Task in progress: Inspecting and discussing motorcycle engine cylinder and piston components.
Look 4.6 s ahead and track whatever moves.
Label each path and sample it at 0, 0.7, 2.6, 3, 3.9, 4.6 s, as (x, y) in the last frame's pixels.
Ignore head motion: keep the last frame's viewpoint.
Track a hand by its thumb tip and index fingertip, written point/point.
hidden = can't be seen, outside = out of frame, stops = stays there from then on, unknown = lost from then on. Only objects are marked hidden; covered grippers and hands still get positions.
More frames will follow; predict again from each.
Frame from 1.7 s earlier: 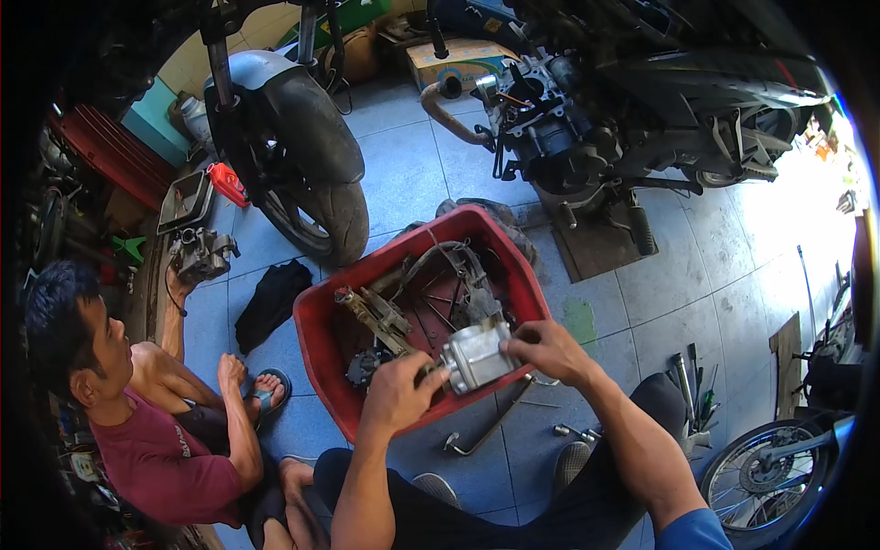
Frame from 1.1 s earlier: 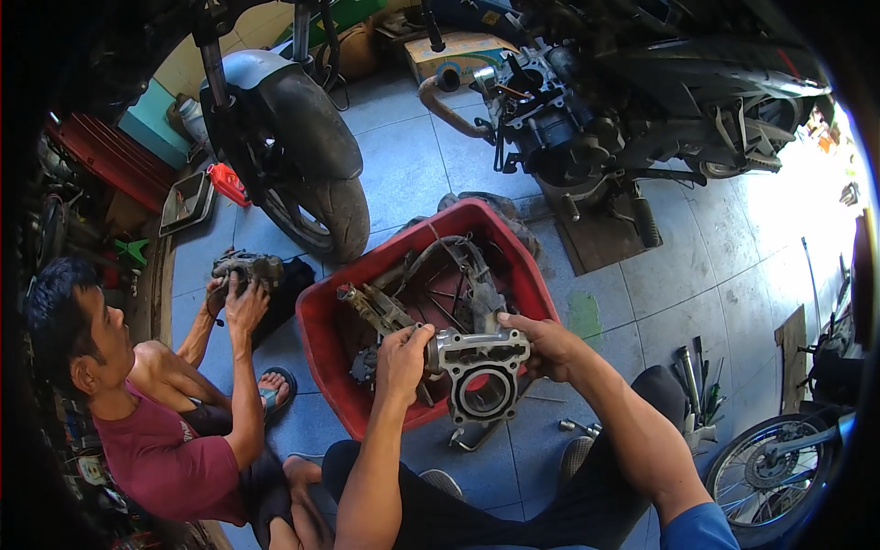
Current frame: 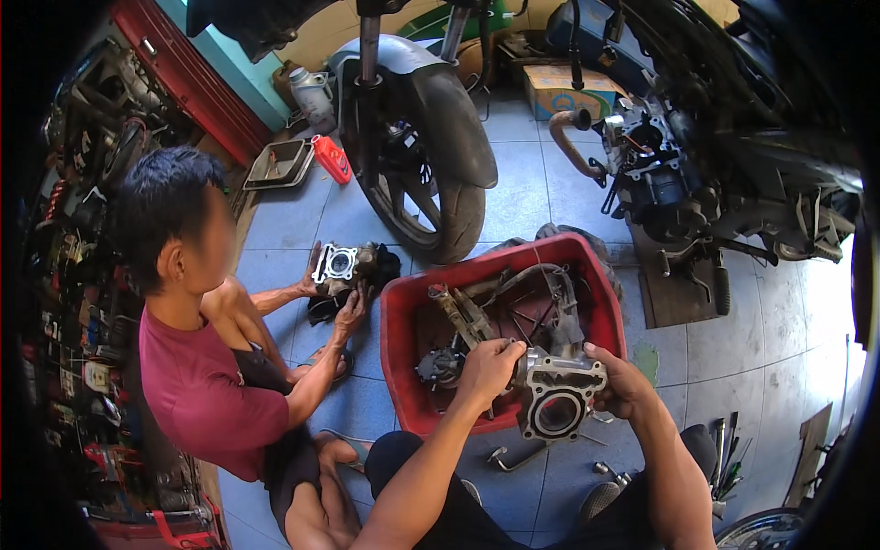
left hand: (519, 343)/(520, 362) (393, 291)/(367, 298) (529, 347)/(521, 339) stops
right hand: (590, 344)/(589, 375) (582, 362)/(574, 376) (592, 358)/(584, 369) (593, 356)/(583, 366) stops

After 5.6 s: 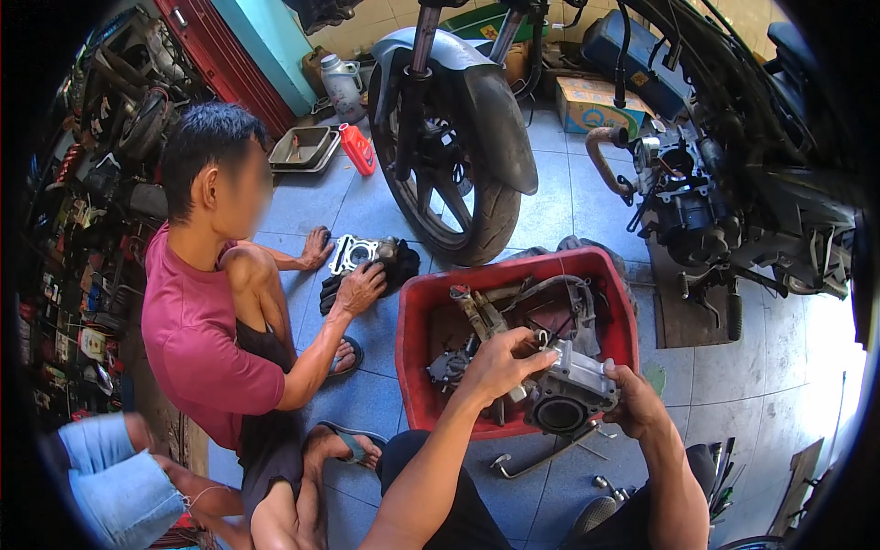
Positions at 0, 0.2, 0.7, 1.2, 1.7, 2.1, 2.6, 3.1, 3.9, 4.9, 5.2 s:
left hand: (554, 356)/(543, 349) (555, 357)/(543, 350) (553, 356)/(543, 349) (549, 357)/(542, 349) (550, 356)/(542, 347) (556, 358)/(550, 338) (554, 357)/(546, 351) (552, 344)/(540, 353) (551, 341)/(547, 350) (557, 340)/(556, 333) (555, 341)/(554, 334)

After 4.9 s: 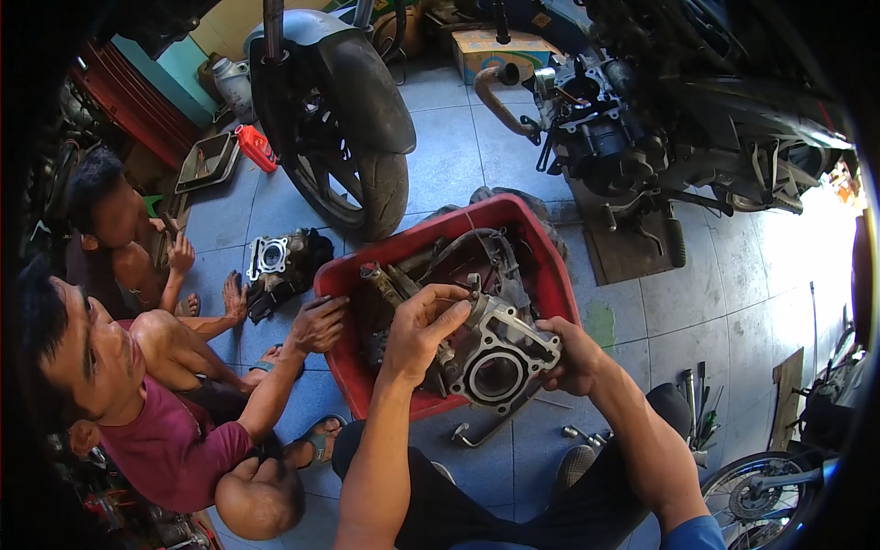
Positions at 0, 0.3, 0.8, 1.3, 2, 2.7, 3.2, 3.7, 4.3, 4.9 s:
silver engine cylinder block: (500, 355) (498, 355) (498, 358) (497, 357) (496, 352) (498, 347) (499, 347) (498, 347) (500, 343) (511, 321)
right hand: (540, 322)/(543, 347) (538, 325)/(541, 350) (538, 326)/(541, 351) (536, 327)/(541, 350) (537, 324)/(539, 349) (539, 323)/(538, 346) (540, 323)/(540, 346) (541, 323)/(541, 347) (544, 325)/(539, 345) (560, 312)/(554, 330)

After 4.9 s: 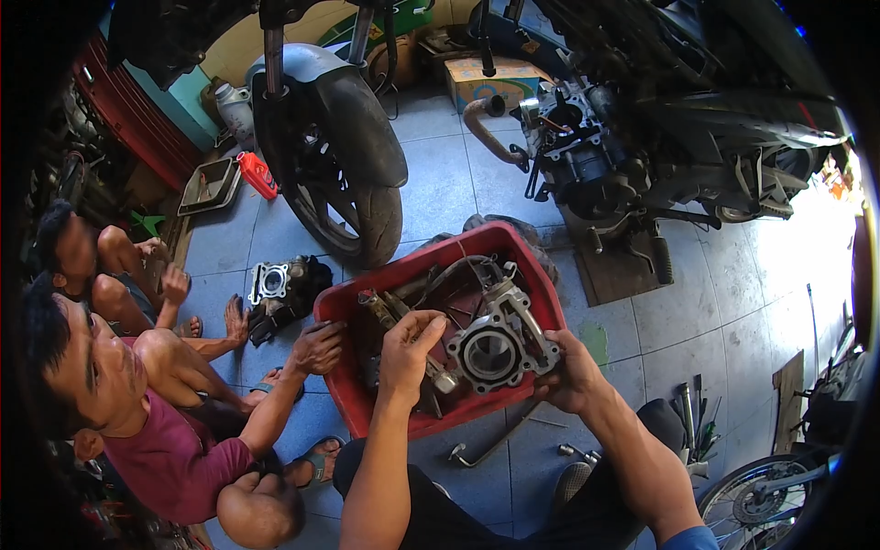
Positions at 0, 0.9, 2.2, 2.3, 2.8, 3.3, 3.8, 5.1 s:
silver engine cylinder block: (502, 342) (542, 296) (550, 294) (551, 294) (551, 293) (552, 296) stops
left hand: (441, 321)/(445, 317) (484, 345)/(485, 306) (476, 366)/(484, 323) (478, 367)/(485, 322) (479, 367)/(487, 321) (482, 366)/(490, 319) stops
right hand: (549, 333)/(543, 350) (586, 306)/(570, 314) (605, 301)/(573, 296) (607, 301)/(575, 295) (607, 299)/(575, 292) (608, 301)/(577, 298) (604, 296)/(584, 300) (606, 301)/(584, 305)

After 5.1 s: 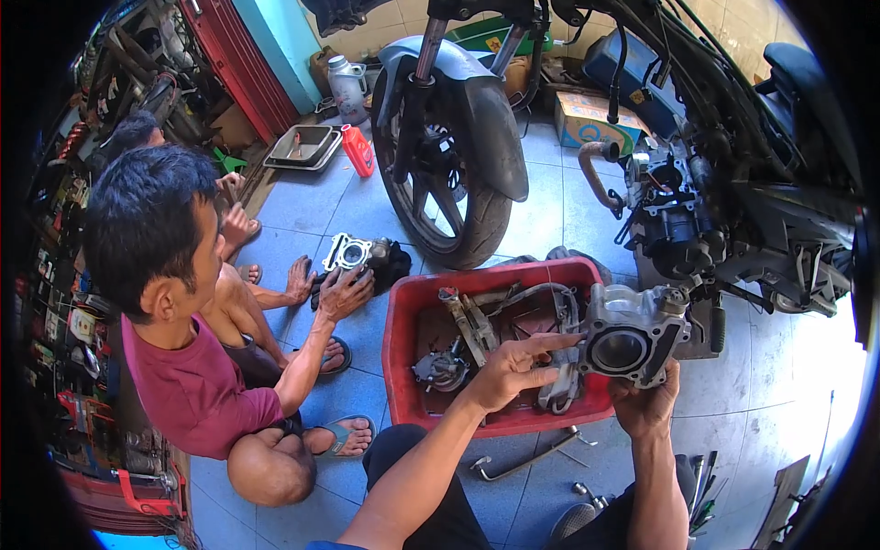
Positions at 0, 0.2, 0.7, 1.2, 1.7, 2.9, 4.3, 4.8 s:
left hand: (555, 379)/(575, 341) (556, 378)/(576, 340) (556, 377)/(576, 339) (486, 304)/(451, 268) (427, 287)/(411, 276) (500, 337)/(494, 343) (566, 355)/(572, 338) (561, 362)/(565, 340)

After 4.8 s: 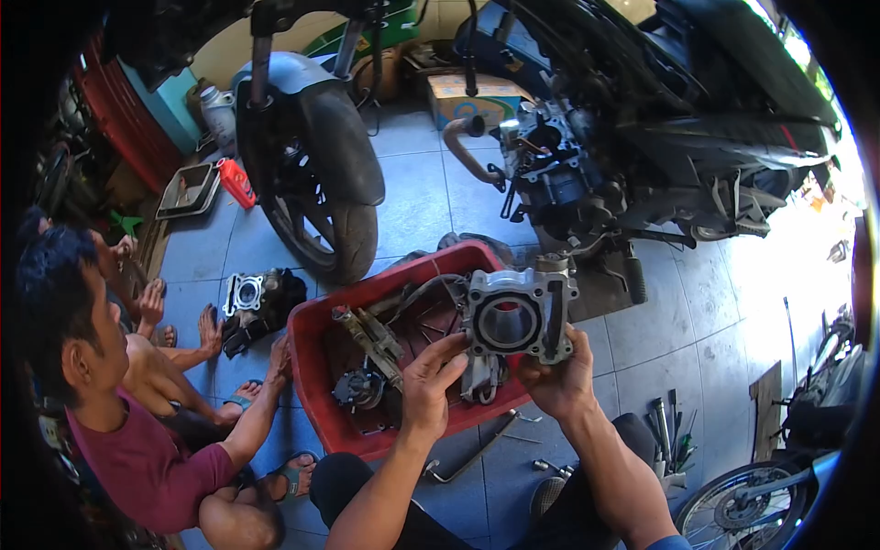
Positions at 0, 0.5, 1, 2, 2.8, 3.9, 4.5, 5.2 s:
silver engine cylinder block: (520, 312) (526, 306) (538, 308) (500, 332) (499, 338) (484, 335) (479, 340) (495, 341)
left hand: (463, 360)/(463, 336) (463, 364)/(461, 337) (463, 372)/(460, 342) (507, 404)/(488, 357) (503, 411)/(488, 370) (492, 399)/(483, 376) (476, 392)/(468, 376) (496, 405)/(486, 365)
right hand: (567, 323)/(548, 329) (580, 321)/(551, 319) (587, 326)/(555, 315) (559, 333)/(524, 327) (553, 337)/(524, 335) (528, 334)/(504, 340) (524, 338)/(498, 347) (540, 341)/(517, 344)

